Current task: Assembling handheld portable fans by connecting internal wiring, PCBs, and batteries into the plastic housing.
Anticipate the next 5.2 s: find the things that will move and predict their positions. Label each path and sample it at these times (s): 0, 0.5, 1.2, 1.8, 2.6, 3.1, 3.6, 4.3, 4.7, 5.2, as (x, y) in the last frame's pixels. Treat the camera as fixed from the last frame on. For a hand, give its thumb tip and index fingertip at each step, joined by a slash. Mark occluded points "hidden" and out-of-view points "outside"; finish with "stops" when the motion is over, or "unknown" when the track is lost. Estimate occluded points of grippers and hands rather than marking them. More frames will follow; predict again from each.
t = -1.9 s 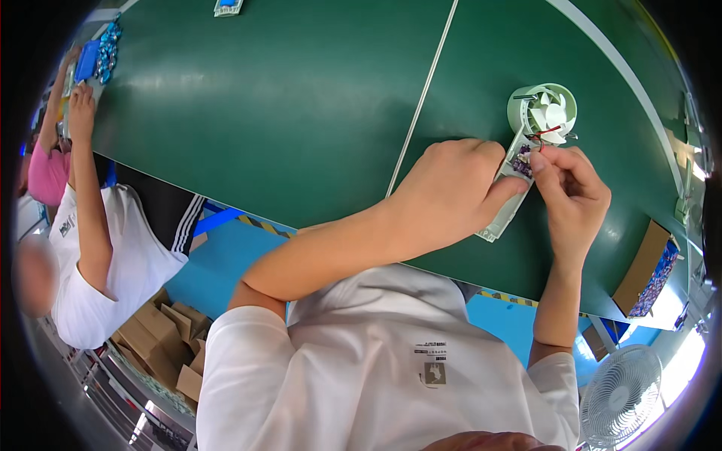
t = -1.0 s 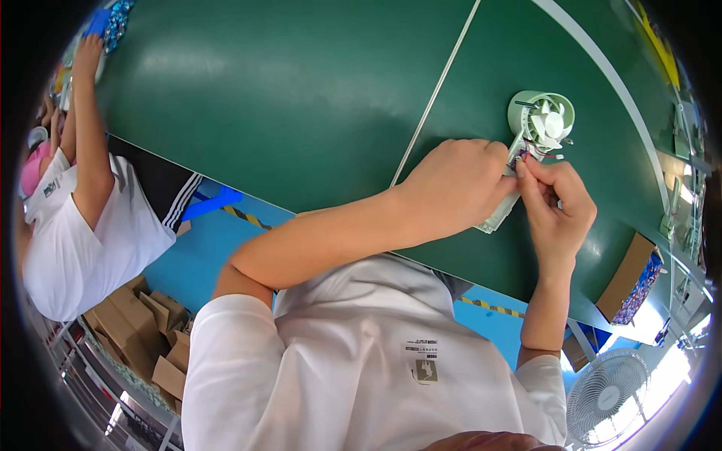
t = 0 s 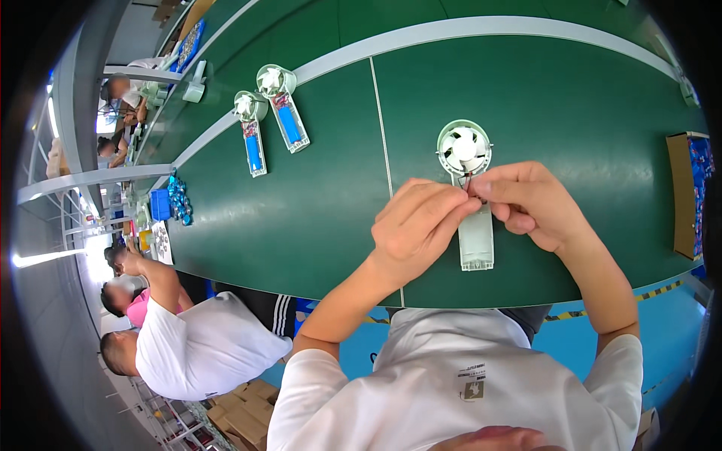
pale green handheld fan, open housing: (472, 194) (470, 195) (471, 194) (470, 191) (477, 191) (493, 179) (489, 157) (508, 162) (472, 190) (472, 190)
left hand: (471, 204)/(466, 194) (481, 217)/(452, 189) (482, 209)/(460, 200) (484, 205)/(462, 196) (491, 205)/(466, 195) (502, 197)/(482, 185) (503, 166)/(484, 157) (525, 170)/(500, 150) (456, 219)/(430, 190) (492, 298)/(493, 278)
right hand: (479, 183)/(474, 199) (486, 193)/(485, 197) (498, 195)/(500, 190) (497, 185)/(496, 182) (500, 193)/(504, 186) (512, 167)/(516, 160) (649, 81)/(635, 62) unknown

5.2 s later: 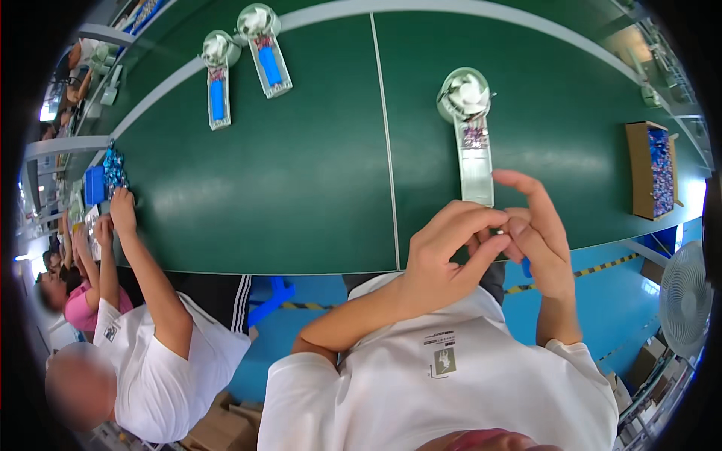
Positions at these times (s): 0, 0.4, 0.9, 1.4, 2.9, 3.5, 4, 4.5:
blue cylindrical battery with wires: (526, 262) (525, 248) (524, 233) (525, 218) (533, 144) (532, 171) (511, 167) (502, 168)
left hand: (497, 239)/(501, 214) (488, 227)/(490, 211) (485, 216)/(489, 201) (483, 211)/(479, 189) (478, 234)/(499, 184) (472, 235)/(495, 189) (469, 233)/(491, 195) (467, 238)/(490, 205)
right hand: (511, 225)/(492, 179) (509, 215)/(493, 171) (501, 217)/(493, 211) (501, 203)/(495, 198) (496, 142)/(499, 136) (507, 161)/(499, 153) (508, 150)/(503, 135) (506, 153)/(503, 138)

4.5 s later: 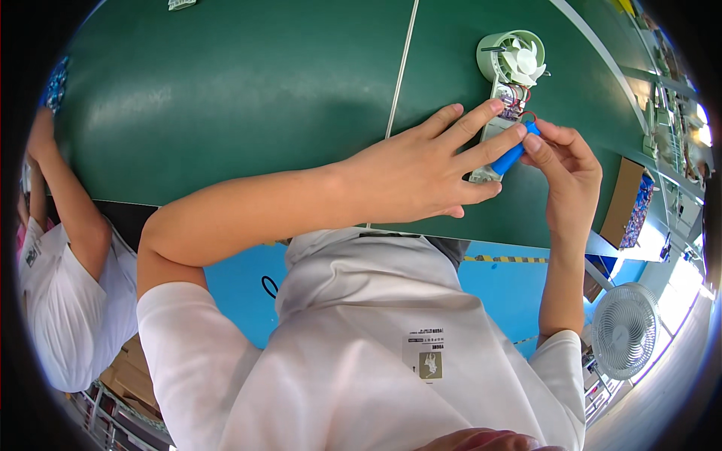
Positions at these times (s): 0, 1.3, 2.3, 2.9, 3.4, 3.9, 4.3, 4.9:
pale green handheld fan, open housing: (508, 107) (504, 118) outside outside stops
pale green handheld fan, open housing: hidden hidden (659, 135) (659, 135) (642, 140) (553, 69) (512, 91) (509, 89)
blue cylindrical battery with wires: (513, 150) (491, 155) outside (129, 3) stops
left hand: (451, 210)/(491, 184) (509, 106)/(480, 127) outside unknown
right hand: (531, 140)/(531, 122) (499, 146)/(505, 120) unknown

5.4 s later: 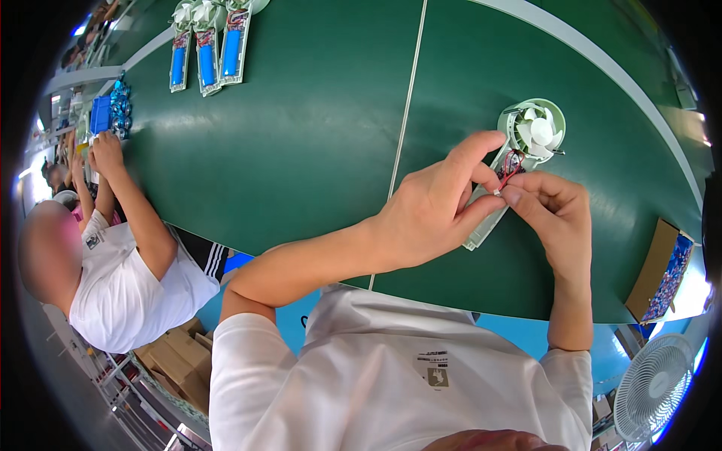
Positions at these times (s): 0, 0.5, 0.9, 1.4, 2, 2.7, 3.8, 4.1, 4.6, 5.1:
pale green handheld fan, open housing: (510, 171) (510, 173) (509, 170) (510, 171) (511, 172) (510, 171) (513, 170) (513, 166) (505, 161) (490, 148)
left hand: (494, 202)/(500, 135) (502, 204)/(497, 187) (489, 192)/(489, 185) (501, 205)/(487, 158) (503, 186)/(498, 178) (501, 195)/(499, 184) (496, 188)/(470, 191) (496, 185)/(469, 191) (482, 197)/(468, 185) (190, 34)/outside
right hand: (511, 194)/(503, 187) (521, 181)/(512, 181) (516, 186)/(510, 183) (528, 173)/(521, 170) (520, 181)/(513, 170) (522, 179)/(511, 174) (521, 170)/(522, 158) (520, 168)/(524, 162) (514, 170)/(518, 155) (557, 148)/(541, 137)

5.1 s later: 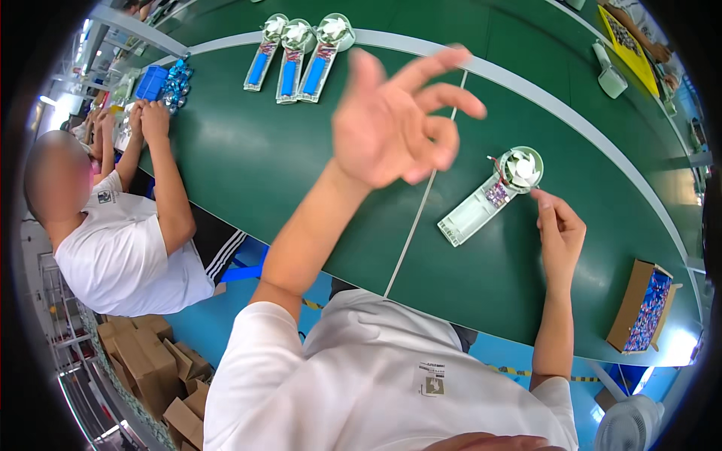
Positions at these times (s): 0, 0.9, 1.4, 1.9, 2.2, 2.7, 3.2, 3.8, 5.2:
pale green handheld fan, open housing: (495, 195) (497, 197) (498, 201) (497, 197) (498, 199) (502, 200) (505, 201) (510, 199) (504, 197)
left hand: (347, 47)/(465, 55) (489, 178)/(495, 172) (502, 210)/(508, 201) (497, 211)/(498, 204) (503, 215)/(499, 195) (492, 217)/(475, 215) (493, 217)/(472, 225) stops
right hand: (545, 195)/(535, 189) (523, 213)/(503, 219) (517, 204)/(509, 214) (515, 205)/(505, 209) (513, 208)/(508, 215) (515, 201)/(514, 200) (522, 204)/(521, 201) (528, 203)/(528, 199) (517, 200)/(520, 196)

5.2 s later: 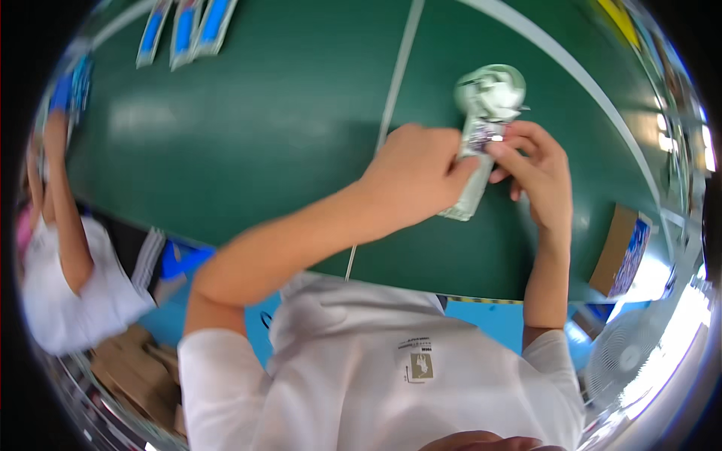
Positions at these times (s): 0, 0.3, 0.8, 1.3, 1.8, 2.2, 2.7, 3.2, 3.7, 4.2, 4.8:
blue cylindrical battery with wires: hidden hidden hidden hidden hidden (510, 200) (527, 182) (537, 177) (528, 168) (530, 172) (510, 196)
left hand: (475, 163)/(445, 170) (448, 163)/(419, 170) (414, 94)/(396, 110) (421, 132)/(407, 133) (469, 149)/(489, 124) (463, 155)/(477, 148) (481, 162)/(485, 155) (472, 174)/(449, 144) (469, 162)/(441, 165) (469, 160)/(444, 165) (469, 174)/(443, 162)
right hand: (496, 140)/(498, 134) (468, 140)/(467, 145) (642, 237)/(645, 239) (661, 223)/(658, 211) (507, 162)/(480, 138) (496, 160)/(484, 151) (498, 170)/(495, 161) (508, 163)/(510, 156) (501, 152)/(505, 145) (503, 153)/(503, 146) (498, 152)/(499, 140)

